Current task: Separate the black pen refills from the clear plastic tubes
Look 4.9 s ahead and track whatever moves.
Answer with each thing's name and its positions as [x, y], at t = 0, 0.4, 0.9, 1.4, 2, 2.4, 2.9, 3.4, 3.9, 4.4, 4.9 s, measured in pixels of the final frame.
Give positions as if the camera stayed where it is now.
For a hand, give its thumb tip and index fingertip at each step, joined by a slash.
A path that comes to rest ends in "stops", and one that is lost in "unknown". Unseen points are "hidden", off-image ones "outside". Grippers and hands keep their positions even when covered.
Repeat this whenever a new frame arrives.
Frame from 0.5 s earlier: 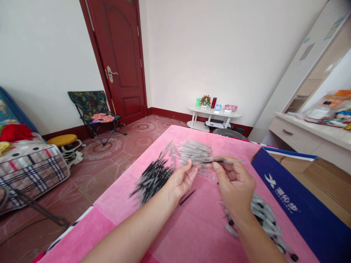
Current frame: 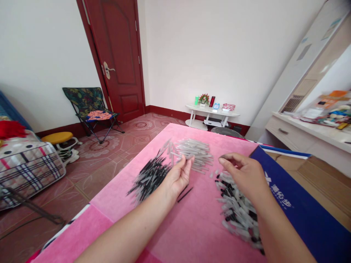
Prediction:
clear plastic pen tube: [185, 160] [184, 161] [185, 161] [186, 162] [186, 162] [188, 162] [189, 163] [190, 163] stops
small black pen end plug: hidden hidden hidden [217, 179] [208, 166] [204, 167] [203, 166] hidden hidden hidden hidden
left hand: [184, 158]/[186, 157] [184, 158]/[185, 157] [184, 158]/[186, 157] [185, 159]/[187, 158] [188, 158]/[189, 160] [191, 159]/[190, 163] [193, 160]/[191, 163] [194, 162]/[192, 161] [195, 163]/[192, 162] stops
right hand: [222, 160]/[220, 161] [224, 185]/[223, 182] [224, 180]/[219, 180] [221, 182]/[219, 182] [209, 167]/[209, 165] [207, 168]/[204, 165] [206, 166]/[204, 165] [204, 166]/[206, 170] [208, 163]/[208, 178] [205, 166]/[207, 175] [208, 164]/[206, 178]

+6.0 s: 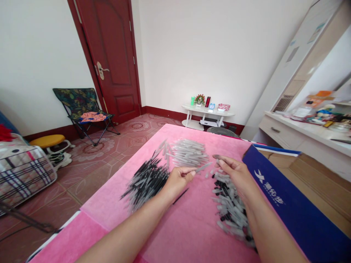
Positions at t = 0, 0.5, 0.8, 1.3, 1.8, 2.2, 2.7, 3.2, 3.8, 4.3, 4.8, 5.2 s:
clear plastic pen tube: [198, 170] [199, 170] [199, 170] [199, 171] [200, 168] [290, 144] hidden hidden hidden hidden hidden hidden
clear pen cap: [217, 157] [217, 161] [217, 161] [215, 161] [209, 157] [316, 130] hidden hidden hidden hidden hidden hidden
clear plastic pen tube: hidden hidden hidden hidden hidden hidden hidden [171, 157] [182, 160] [164, 151] [181, 163] [183, 164]
black pen refill: hidden hidden hidden hidden hidden hidden hidden hidden hidden [172, 201] [207, 158] [203, 160]
left hand: [199, 174]/[200, 169] [198, 174]/[201, 170] [197, 173]/[201, 170] [197, 175]/[201, 171] [199, 172]/[204, 175] [202, 183]/[206, 186] [205, 191]/[208, 200] [176, 157]/[181, 163] [188, 162]/[190, 162] [169, 152]/[172, 153] [182, 160]/[183, 160] [184, 162]/[185, 161]
right hand: [219, 161]/[215, 156] [220, 159]/[220, 160] [214, 160]/[215, 161] [211, 163]/[213, 162] [203, 162]/[204, 160] [291, 141]/[292, 136] unknown

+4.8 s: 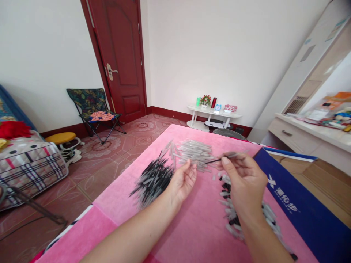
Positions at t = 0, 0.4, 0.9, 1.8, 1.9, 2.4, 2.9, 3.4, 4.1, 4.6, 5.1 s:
small black pen end plug: hidden hidden hidden [221, 177] [221, 174] [210, 169] [207, 168] [205, 168] hidden hidden hidden
left hand: [190, 161]/[191, 161] [192, 163]/[193, 162] [190, 163]/[190, 162] [187, 162]/[187, 162] [188, 163]/[188, 162] [193, 163]/[192, 166] [190, 164]/[190, 164] [194, 165]/[193, 167] [197, 165]/[195, 166] stops
right hand: [225, 159]/[227, 157] [220, 162]/[222, 160] [215, 166]/[214, 160] [223, 180]/[221, 179] [223, 176]/[221, 177] [210, 168]/[214, 172] [210, 168]/[208, 165] [207, 169]/[206, 165] [208, 167]/[208, 167] [208, 165]/[209, 174] [206, 168]/[208, 174]

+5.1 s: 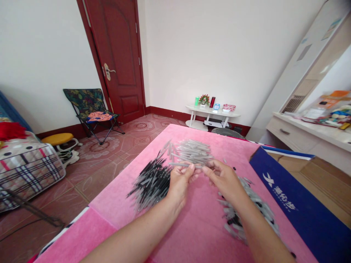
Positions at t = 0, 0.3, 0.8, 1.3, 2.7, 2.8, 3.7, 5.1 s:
clear plastic pen tube: [190, 167] [190, 167] [192, 167] [193, 170] [205, 176] [206, 175] [207, 176] hidden
left hand: [195, 166]/[193, 166] [195, 166]/[193, 167] [196, 167]/[194, 167] [197, 168]/[195, 168] [205, 176]/[210, 183] [205, 176]/[210, 182] [206, 180]/[211, 185] [216, 192]/[217, 207]
right hand: [204, 168]/[206, 173] [204, 168]/[205, 173] [207, 165]/[208, 178] [203, 170]/[205, 182] [224, 161]/[223, 159] [223, 161]/[223, 159] [217, 166]/[219, 166] [322, 201]/[332, 201]

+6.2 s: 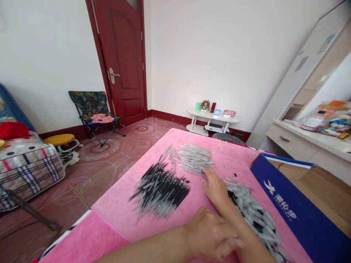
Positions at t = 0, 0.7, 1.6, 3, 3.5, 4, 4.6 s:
clear plastic pen tube: [202, 172] [194, 170] [177, 157] [192, 172] [187, 168] [189, 169] [192, 172]
black pen refill: hidden hidden [200, 180] [208, 169] hidden hidden hidden
small black pen end plug: hidden hidden hidden hidden [225, 185] [216, 177] [209, 174]
left hand: [241, 248]/[238, 249] [194, 168]/[197, 167] [179, 158]/[179, 158] [193, 169]/[194, 169] [188, 166]/[189, 166] [192, 168]/[192, 169] [195, 171]/[196, 172]
right hand: [206, 180]/[203, 174] [201, 176]/[199, 174] [197, 181]/[196, 181] [214, 170]/[212, 168] [229, 189]/[228, 191] [219, 180]/[217, 179] [211, 176]/[209, 173]

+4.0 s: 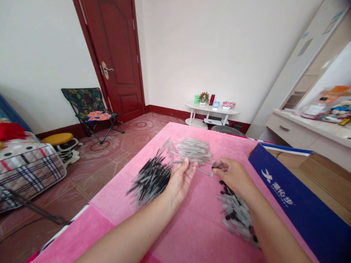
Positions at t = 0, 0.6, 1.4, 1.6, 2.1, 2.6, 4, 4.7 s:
clear plastic pen tube: [185, 161] [188, 164] [190, 166] [188, 164] [190, 166] [190, 166] [195, 171] [204, 172]
small black pen end plug: [213, 167] [205, 165] hidden hidden hidden hidden hidden hidden
clear pen cap: hidden hidden hidden hidden hidden hidden [212, 174] [223, 160]
left hand: [188, 160]/[188, 161] [191, 162]/[192, 163] [193, 166]/[193, 165] [191, 164]/[191, 165] [193, 166]/[192, 167] [192, 166]/[192, 167] [199, 171]/[199, 180] [203, 177]/[208, 181]
right hand: [216, 170]/[214, 170] [207, 167]/[206, 164] [205, 164]/[205, 175] [202, 165]/[203, 169] [203, 166]/[204, 174] [202, 167]/[204, 174] [217, 179]/[209, 174] [223, 158]/[222, 158]

